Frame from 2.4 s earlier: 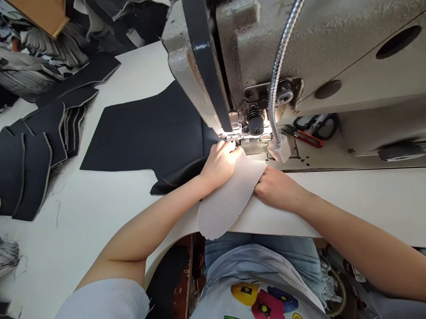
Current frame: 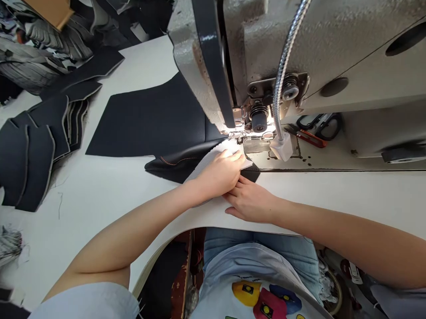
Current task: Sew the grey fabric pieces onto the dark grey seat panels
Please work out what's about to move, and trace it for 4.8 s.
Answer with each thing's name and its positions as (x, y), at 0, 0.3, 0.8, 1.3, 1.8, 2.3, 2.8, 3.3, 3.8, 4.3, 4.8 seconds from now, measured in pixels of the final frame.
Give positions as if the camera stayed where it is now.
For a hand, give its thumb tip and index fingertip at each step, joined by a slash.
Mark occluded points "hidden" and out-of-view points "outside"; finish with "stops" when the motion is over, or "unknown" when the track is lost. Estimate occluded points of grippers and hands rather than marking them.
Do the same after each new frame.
dark grey seat cover assembly: (160, 126) (166, 113) (169, 99) (166, 98) (165, 99) (170, 89) (172, 82) (173, 82) (171, 82) (177, 74) (176, 76)
small grey and black fabric piece: (208, 167) (203, 158) (202, 151) (195, 137) (202, 152) (200, 142) (200, 143) (201, 142) (201, 140) (201, 127) (201, 128)
left hand: (236, 170)/(236, 171) (232, 159)/(242, 158) (228, 157)/(240, 158) (219, 148)/(233, 151) (238, 160)/(246, 164) (234, 152)/(241, 159) (233, 154)/(236, 154) (229, 151)/(237, 156) (231, 153)/(237, 156) (232, 139)/(235, 140) (232, 141)/(235, 144)
right hand: (224, 211)/(220, 194) (211, 210)/(212, 185) (205, 206)/(201, 179) (205, 205)/(199, 177) (203, 205)/(202, 183) (194, 187)/(200, 169) (254, 171)/(243, 166) (257, 159)/(248, 158) (248, 167)/(241, 155) stops

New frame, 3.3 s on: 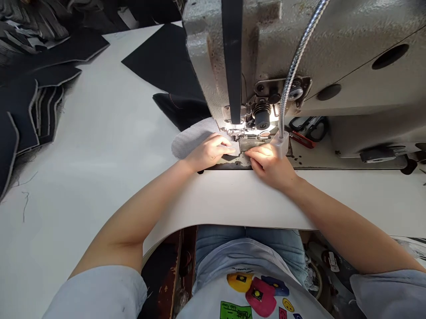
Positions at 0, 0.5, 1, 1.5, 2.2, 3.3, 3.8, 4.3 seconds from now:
dark grey seat cover assembly: (172, 75) (169, 75) (176, 68) (174, 70) (167, 78) (156, 223) (143, 177) (129, 125)
small grey and black fabric piece: (198, 138) (198, 137) (198, 124) (198, 125) (200, 142) (239, 239) (234, 223) (188, 67)
left hand: (226, 148)/(234, 154) (228, 151)/(233, 154) (229, 137)/(231, 139) (230, 139)/(231, 142) (189, 132)/(175, 137) (179, 128)/(185, 104) unknown
right hand: (254, 157)/(244, 156) (245, 165)/(237, 153) (244, 163)/(238, 153) (243, 163)/(238, 153) (234, 180)/(223, 169) (220, 198)/(214, 205) (227, 186)/(215, 190) (225, 191)/(216, 193)

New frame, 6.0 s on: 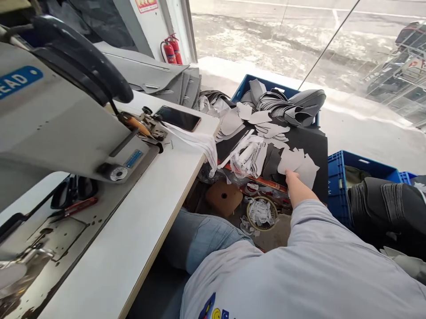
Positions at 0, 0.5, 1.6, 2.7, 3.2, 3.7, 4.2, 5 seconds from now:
small grey and black fabric piece: (300, 168) (186, 155) outside outside outside outside outside outside
right hand: (276, 156)/(280, 151) (206, 195)/(212, 196) outside (79, 267)/(60, 292) (78, 265)/(58, 290) (77, 269)/(63, 292) (96, 258)/(68, 290) outside

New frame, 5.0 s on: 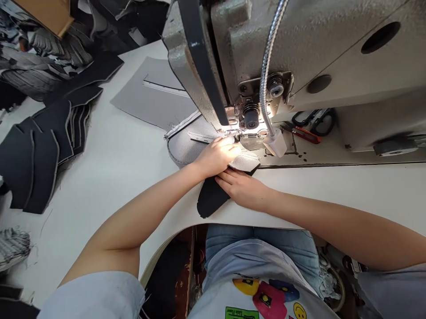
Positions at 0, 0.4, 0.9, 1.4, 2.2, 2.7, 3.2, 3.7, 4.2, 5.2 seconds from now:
dark grey seat cover assembly: (173, 108) (177, 110) (176, 108) (174, 103) (182, 100) (180, 91) (180, 91) (180, 86) (186, 83) (190, 82)
small grey and black fabric piece: (218, 191) (222, 196) (224, 189) (217, 182) (209, 164) (195, 147) (194, 145) (193, 146) (192, 143) (214, 142)
left hand: (229, 153)/(237, 153) (232, 163)/(240, 159) (216, 165)/(234, 152) (215, 155)/(232, 147) (226, 157)/(229, 163) (222, 149)/(234, 149) (231, 147)/(235, 148) (233, 150)/(234, 149) (233, 140)/(229, 144) (219, 131)/(209, 115)
right hand: (226, 187)/(215, 178) (228, 192)/(218, 192) (253, 167)/(252, 174) (244, 171)/(243, 176) (220, 187)/(221, 181) (204, 182)/(211, 168) (201, 186)/(204, 171) (243, 158)/(238, 147) (243, 155)/(239, 148) (244, 156)/(239, 152)

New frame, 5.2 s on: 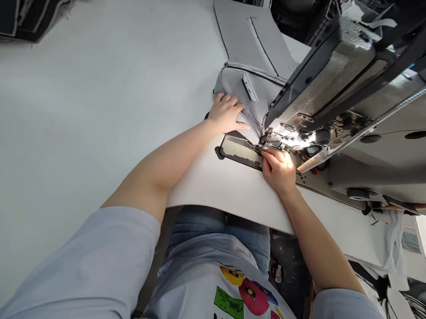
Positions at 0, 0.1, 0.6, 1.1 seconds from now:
dark grey seat cover assembly: (250, 71) (244, 73) (179, 97) hidden
small grey and black fabric piece: (234, 134) (227, 134) (202, 194) hidden
left hand: (246, 127)/(243, 108) (240, 126)/(232, 110) (171, 171)/(180, 146) unknown
right hand: (265, 159)/(259, 154) (262, 163)/(254, 157) (248, 171)/(239, 164) (254, 174)/(243, 170)

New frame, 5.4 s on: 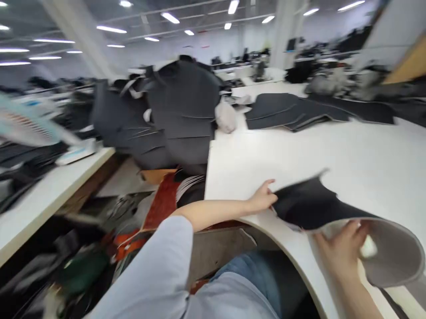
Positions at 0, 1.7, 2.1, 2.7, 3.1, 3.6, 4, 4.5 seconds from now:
curved dark grey side panel: (339, 217) (329, 272) (316, 251) outside outside outside outside outside
large seat panel with white strips on its grey back: hidden (286, 135) (291, 160) (302, 217) (309, 224) (309, 227) (317, 231) (324, 237)
left hand: (276, 199)/(275, 181) (260, 149)/(262, 152) unknown

